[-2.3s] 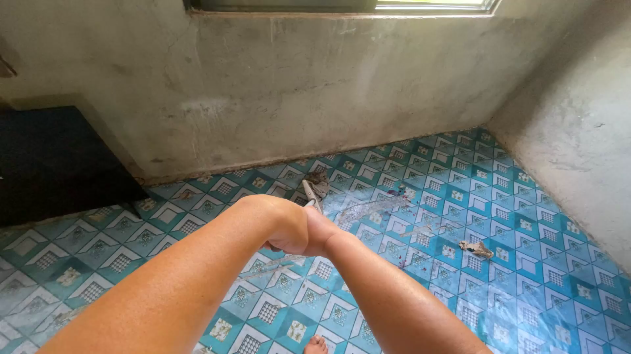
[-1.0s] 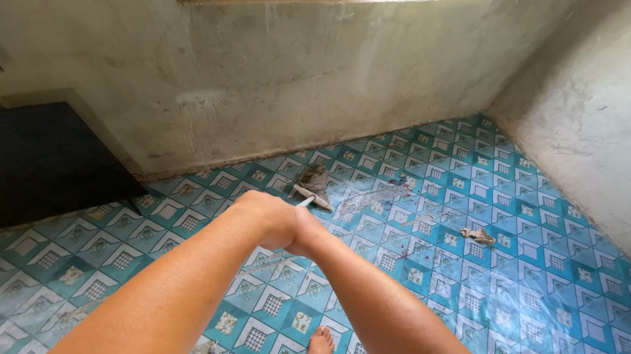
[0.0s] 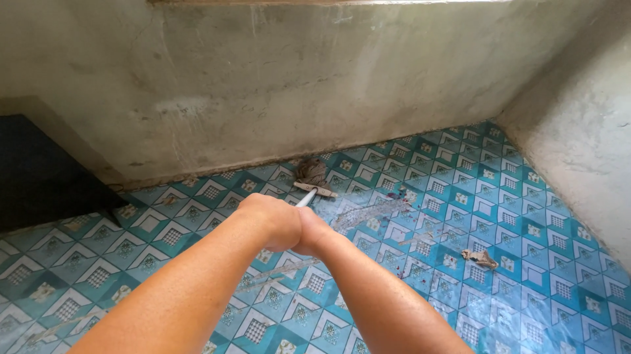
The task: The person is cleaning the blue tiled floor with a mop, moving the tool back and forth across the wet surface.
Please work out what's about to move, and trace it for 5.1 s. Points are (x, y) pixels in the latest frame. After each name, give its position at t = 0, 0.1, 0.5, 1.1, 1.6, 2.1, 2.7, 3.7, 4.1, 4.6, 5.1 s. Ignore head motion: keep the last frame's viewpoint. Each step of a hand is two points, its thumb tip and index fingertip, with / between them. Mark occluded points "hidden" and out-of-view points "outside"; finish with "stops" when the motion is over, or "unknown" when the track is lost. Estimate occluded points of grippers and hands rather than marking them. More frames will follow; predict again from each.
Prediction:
white-handled string mop: (311, 194) (315, 190) (329, 177) (335, 170) (318, 182) (285, 215) (250, 264) (267, 257) (281, 238) (291, 216) (301, 191)
left hand: (268, 239)/(277, 239) (277, 233)/(285, 234) (303, 218)/(307, 219) (318, 198)/(316, 197) (290, 218)/(294, 215) (236, 264)/(244, 258) (183, 325)/(198, 314) (214, 305)/(232, 297) (240, 284)/(252, 278) (268, 260)/(276, 254) (281, 228)/(287, 225)
right hand: (275, 238)/(271, 222) (281, 235)/(277, 220) (300, 225)/(295, 209) (302, 207)/(301, 191) (285, 217)/(286, 201) (243, 251)/(245, 232) (197, 298)/(203, 277) (234, 288)/(235, 268) (253, 273)/(252, 256) (262, 259)/(265, 241) (283, 230)/(283, 221)

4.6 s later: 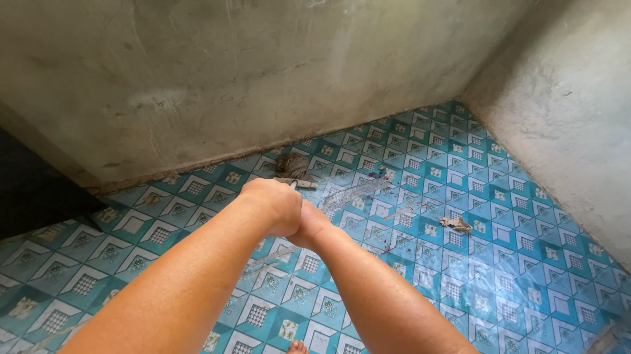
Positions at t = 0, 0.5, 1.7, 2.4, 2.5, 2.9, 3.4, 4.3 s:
white-handled string mop: (294, 184) (300, 162) (303, 154) (283, 176) (281, 185) (279, 211) (250, 235) (229, 242)
left hand: (279, 222)/(285, 218) (288, 194)/(291, 192) (286, 197)/(287, 194) (253, 219)/(248, 222) (250, 224)/(240, 229) (237, 224)/(222, 244) (191, 316)/(167, 293) (198, 300)/(190, 302)
right hand: (270, 227)/(270, 212) (285, 202)/(283, 194) (288, 199)/(283, 191) (255, 218)/(255, 205) (250, 221)/(251, 208) (235, 231)/(234, 216) (195, 297)/(183, 275) (183, 294)/(177, 281)

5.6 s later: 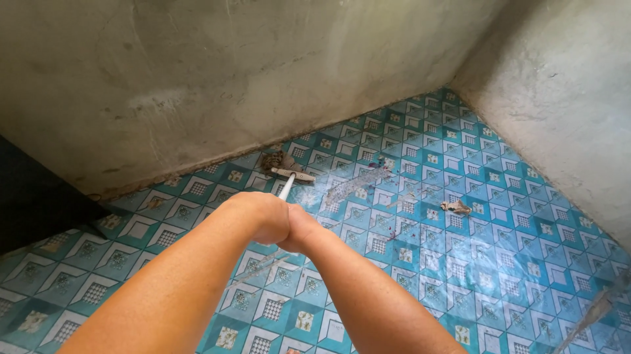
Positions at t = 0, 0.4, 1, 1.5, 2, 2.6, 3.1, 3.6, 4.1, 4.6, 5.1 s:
white-handled string mop: (290, 181) (299, 163) (306, 152) (290, 168) (245, 206) (235, 228) (250, 219) (255, 199) (265, 171) (269, 154) (279, 140)
left hand: (270, 234)/(271, 235) (278, 201)/(280, 201) (285, 176)/(285, 177) (253, 205)/(261, 206) (192, 256)/(202, 253) (182, 280)/(191, 276) (213, 234)/(218, 224) (224, 209)/(234, 180) (241, 189)/(250, 163) (260, 179)/(264, 156) (269, 159)/(270, 161)
right hand: (270, 239)/(265, 218) (268, 212)/(263, 187) (274, 183)/(272, 164) (257, 204)/(257, 192) (198, 246)/(202, 235) (193, 264)/(202, 246) (220, 237)/(229, 223) (226, 228)/(228, 211) (236, 210)/(239, 194) (254, 200)/(254, 186) (268, 181)/(266, 172)

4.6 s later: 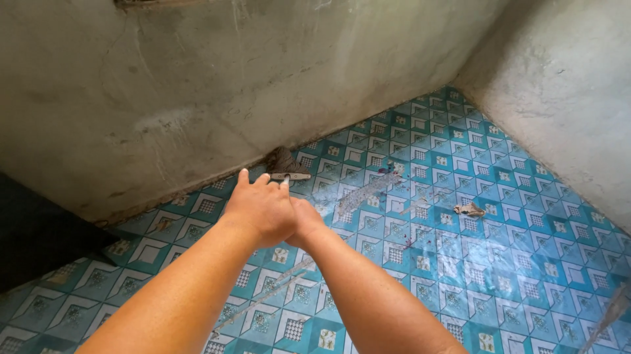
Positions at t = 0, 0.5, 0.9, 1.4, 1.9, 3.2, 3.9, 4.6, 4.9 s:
white-handled string mop: (287, 177) (296, 161) (296, 161) (289, 169) (279, 191) (232, 265) (275, 271) (282, 239) (282, 224)
left hand: (282, 207)/(283, 181) (290, 185)/(289, 185) (284, 184)/(281, 188) (272, 204)/(267, 208) (304, 247)/(253, 235) (227, 305)/(184, 322) (256, 265)/(229, 291) (267, 233)/(247, 258) (273, 224)/(253, 246)
right hand: (272, 223)/(271, 208) (284, 202)/(282, 192) (273, 197)/(273, 186) (265, 216)/(266, 204) (243, 220)/(238, 210) (185, 302)/(193, 282) (214, 283)/(228, 271) (227, 257)/(236, 234) (234, 251)/(235, 235)

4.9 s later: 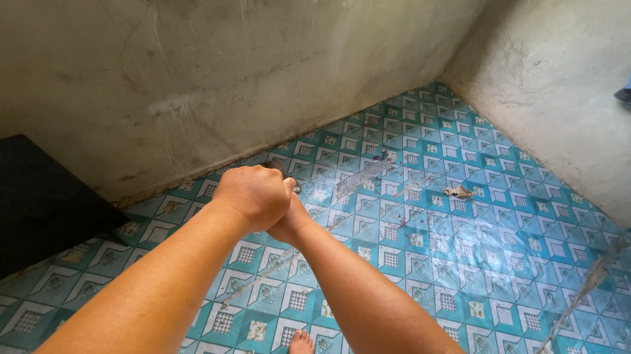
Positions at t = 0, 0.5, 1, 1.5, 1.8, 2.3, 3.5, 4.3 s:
white-handled string mop: (295, 186) (279, 162) (286, 141) (290, 134) (286, 151) (291, 165) (309, 237) (326, 226)
left hand: (290, 180)/(271, 202) (295, 179)/(278, 194) (296, 153)/(284, 164) (291, 161)/(291, 155) (283, 191)/(286, 176) (273, 205)/(281, 189) (244, 286)/(265, 262) (272, 249)/(291, 248)
right hand: (250, 215)/(250, 201) (260, 210)/(261, 199) (266, 186)/(267, 176) (280, 182)/(274, 170) (267, 198)/(262, 187) (264, 193)/(255, 191) (265, 263)/(267, 260) (284, 234)/(279, 227)

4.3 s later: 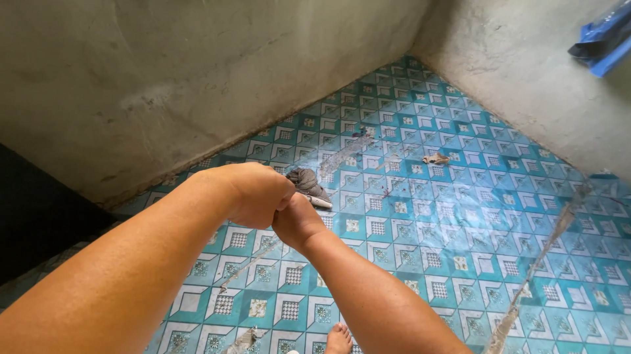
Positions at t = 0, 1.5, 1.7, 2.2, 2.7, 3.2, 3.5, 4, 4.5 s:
white-handled string mop: (307, 192) (346, 145) (350, 143) (356, 139) (375, 136) (352, 181) (330, 207) (329, 220) (333, 218)
left hand: (255, 214)/(274, 212) (330, 173)/(332, 178) (337, 176)/(339, 180) (354, 176)/(356, 176) (367, 151)/(368, 150) (317, 230)/(319, 215) (282, 275)/(288, 243) (269, 274)/(276, 251) (266, 253)/(278, 248)
right hand: (269, 207)/(263, 202) (325, 161)/(313, 164) (332, 162)/(319, 167) (343, 165)/(332, 168) (337, 155)/(339, 139) (304, 233)/(288, 226) (274, 269)/(255, 262) (264, 271)/(248, 257) (274, 246)/(270, 235)

